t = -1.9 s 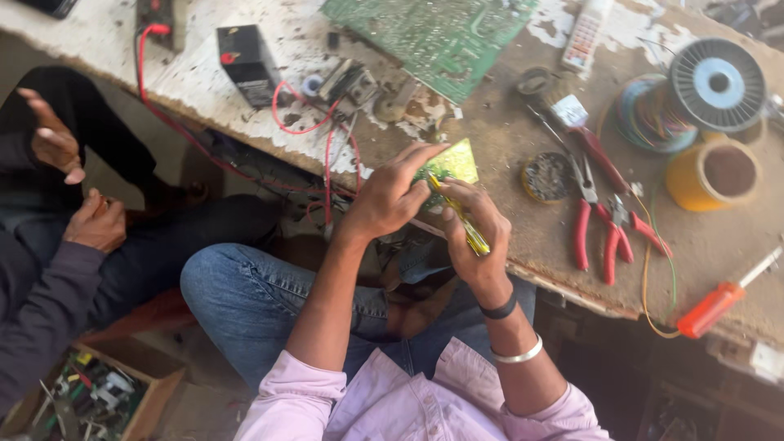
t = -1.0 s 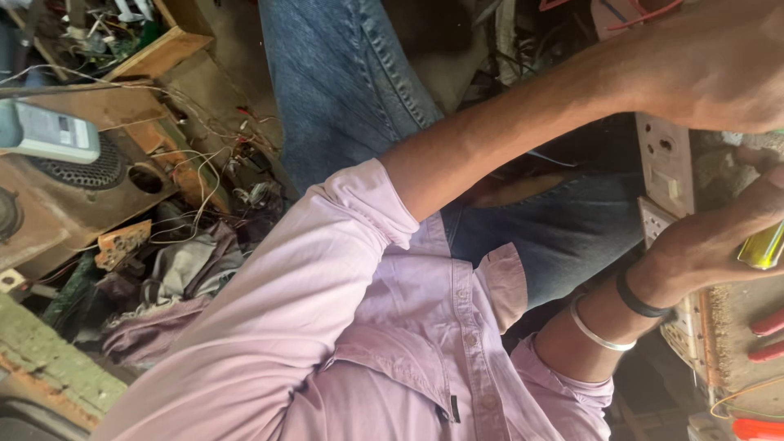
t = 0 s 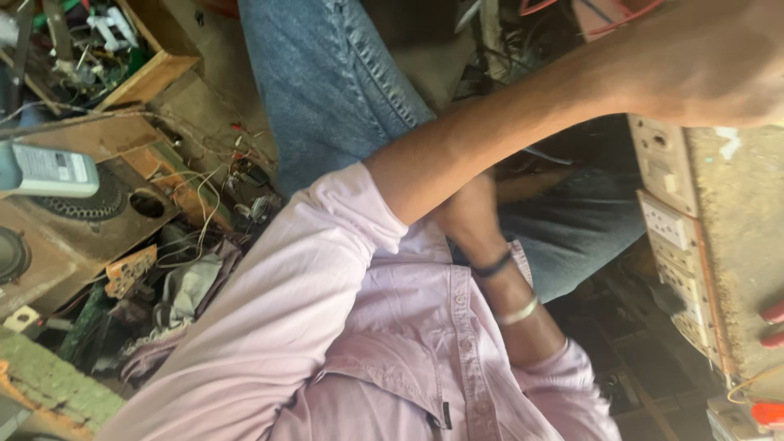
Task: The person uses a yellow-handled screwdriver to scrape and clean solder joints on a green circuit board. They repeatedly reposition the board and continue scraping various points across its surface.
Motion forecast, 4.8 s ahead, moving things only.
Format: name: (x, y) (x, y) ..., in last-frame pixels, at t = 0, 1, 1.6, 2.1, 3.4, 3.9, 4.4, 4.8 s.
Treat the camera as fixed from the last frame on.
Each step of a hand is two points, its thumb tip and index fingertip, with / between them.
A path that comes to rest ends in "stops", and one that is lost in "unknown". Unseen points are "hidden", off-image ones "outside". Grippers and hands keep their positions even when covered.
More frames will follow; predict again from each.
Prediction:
yellow-handled screwdriver: hidden hidden (473, 198) (485, 172) hidden hidden (543, 159) (526, 187)
right hand: (428, 178)/(432, 158) (470, 130)/(484, 108) (492, 129)/(453, 134) (494, 120)/(466, 128) (514, 121)/(498, 124) (506, 116)/(499, 96) (528, 155)/(515, 135) (512, 188)/(511, 173)

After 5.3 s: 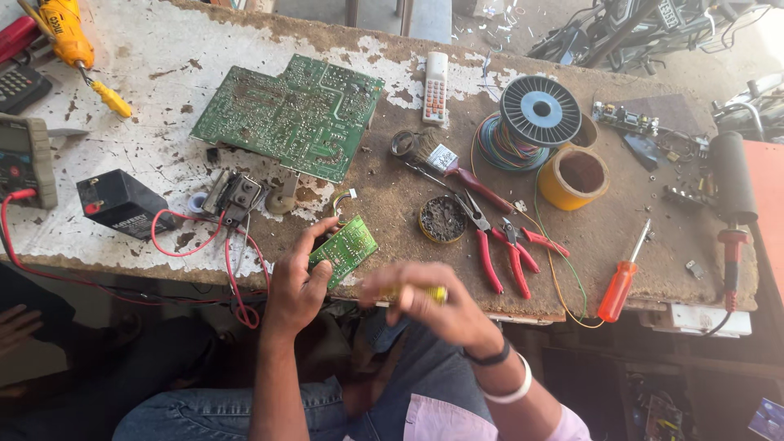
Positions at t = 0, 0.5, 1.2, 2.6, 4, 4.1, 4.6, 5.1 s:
small green circuit board: (344, 251) (342, 251) (326, 260) (324, 260) (324, 249) (325, 251) stops
yellow-handled screwdriver: (419, 294) (383, 253) (389, 272) (361, 277) (348, 294) (354, 291) (347, 294) (346, 296)
left hand: (328, 262)/(332, 221) (327, 263)/(331, 220) (340, 281)/(321, 236) (335, 275)/(319, 247) (333, 267)/(314, 243) (332, 268)/(314, 243) stops
right hand: (398, 301)/(367, 294) (374, 260)/(360, 234) (358, 263)/(353, 257) (333, 266)/(333, 258) (323, 286)/(325, 269) (320, 289)/(322, 271) (319, 292)/(316, 275) (317, 289)/(316, 272)

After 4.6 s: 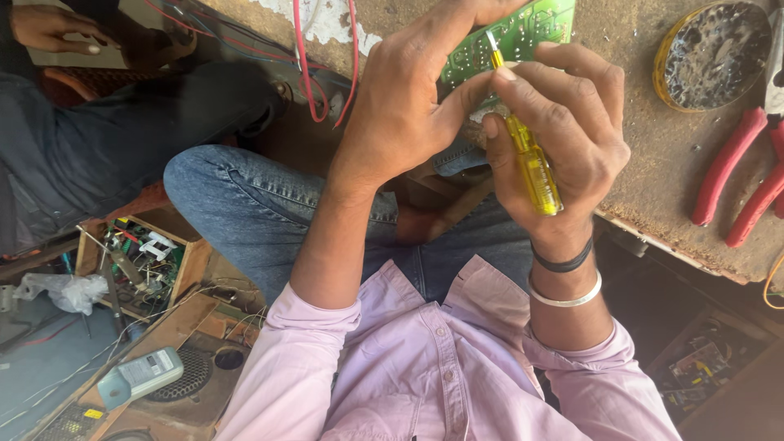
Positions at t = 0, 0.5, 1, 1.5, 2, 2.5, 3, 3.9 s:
small green circuit board: (514, 37) (510, 46) (504, 56) (508, 51) (496, 46) (510, 49) (565, 28) (541, 26)
yellow-handled screwdriver: (524, 141) (526, 147) (611, 142) (623, 161) (584, 163) (636, 143) (668, 125) (630, 107)
left hand: (499, 75)/(507, 13) (499, 79)/(495, 11) (505, 85)/(485, 23) (466, 91)/(467, 14) (433, 58)/(447, 12) (451, 52)/(448, 8) (469, 55)/outside (505, 82)/outside
right hand: (473, 113)/(489, 82) (478, 108)/(495, 77) (568, 105)/(573, 73) (584, 122)/(569, 113) (522, 131)/(519, 133) (614, 99)/(596, 83) (680, 99)/(656, 63) (592, 68)/(644, 22)

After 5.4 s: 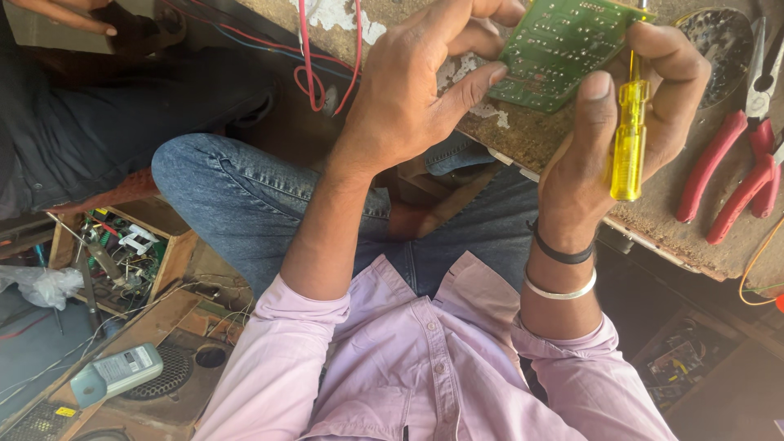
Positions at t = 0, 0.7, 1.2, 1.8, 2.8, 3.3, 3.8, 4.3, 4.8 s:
small green circuit board: (566, 51) (567, 58) (566, 55) (567, 56) (570, 59) (540, 41) (556, 46) (556, 27) (583, 12)
yellow-handled screwdriver: (631, 120) (636, 122) (636, 121) (636, 124) (638, 128) (640, 135) (660, 173) (687, 188) (623, 149)
left hand: (505, 70)/(505, 7) (499, 86)/(502, 42) (497, 75)/(499, 39) (496, 79)/(501, 34) (496, 80)/(507, 31) (487, 66)/(474, 23) (495, 65)/(486, 41) (526, 48)/(517, 15) (536, 49)/outside
right hand: (598, 76)/(634, 49) (590, 63)/(640, 63) (594, 56)/(636, 62) (591, 58)/(633, 65) (599, 63)/(635, 71) (617, 92)/(641, 72) (639, 122)/(629, 127) (670, 124)/(645, 93) (586, 101)/(595, 75)

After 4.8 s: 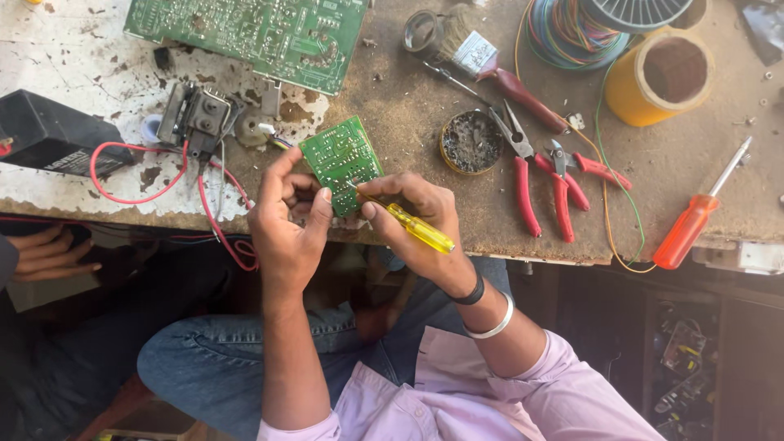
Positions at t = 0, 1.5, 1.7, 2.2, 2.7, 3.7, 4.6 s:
small green circuit board: (343, 163) (348, 168) (354, 169) (359, 165) (362, 164) (366, 163) (346, 173)
yellow-handled screwdriver: (408, 222) (404, 254) (409, 248) (401, 247) (396, 250) (401, 248) (388, 255)
left hand: (328, 191)/(297, 144) (333, 198)/(308, 138) (348, 207)/(315, 132) (376, 216)/(322, 130) (375, 213)/(324, 133) (376, 212)/(323, 123) (358, 221)/(301, 152)
right hand: (367, 207)/(365, 191) (363, 250)/(365, 221) (378, 251)/(376, 216) (384, 250)/(370, 216) (373, 247)/(361, 217) (376, 244)/(367, 217) (370, 246)/(362, 233)

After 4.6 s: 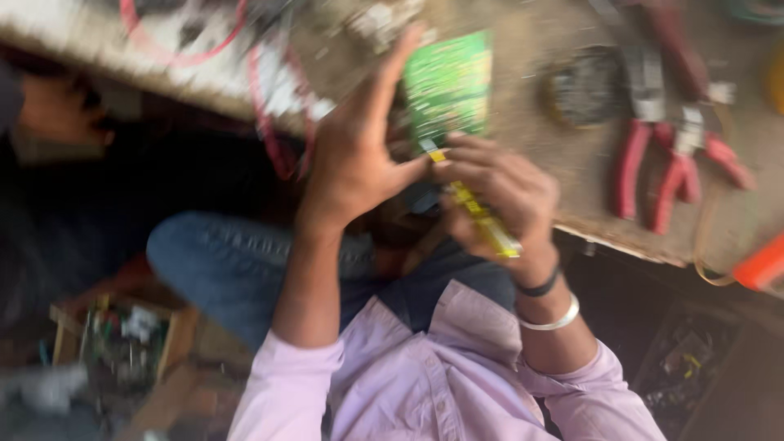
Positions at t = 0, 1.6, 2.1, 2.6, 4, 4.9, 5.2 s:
small green circuit board: (448, 88) (432, 104) (429, 101) (427, 99) (415, 88) (368, 58) (368, 58)
yellow-handled screwdriver: (472, 206) (428, 183) (429, 169) (428, 174) (424, 185) (425, 193) (428, 195)
left hand: (438, 153)/(403, 42) (433, 130)/(393, 102) unknown
right hand: (450, 190)/(447, 172) (395, 163)/(401, 142) (387, 147)/(400, 122) (390, 154)/(402, 131) (380, 152)/(393, 127) (392, 180)/(419, 144) (398, 183)/(425, 146)

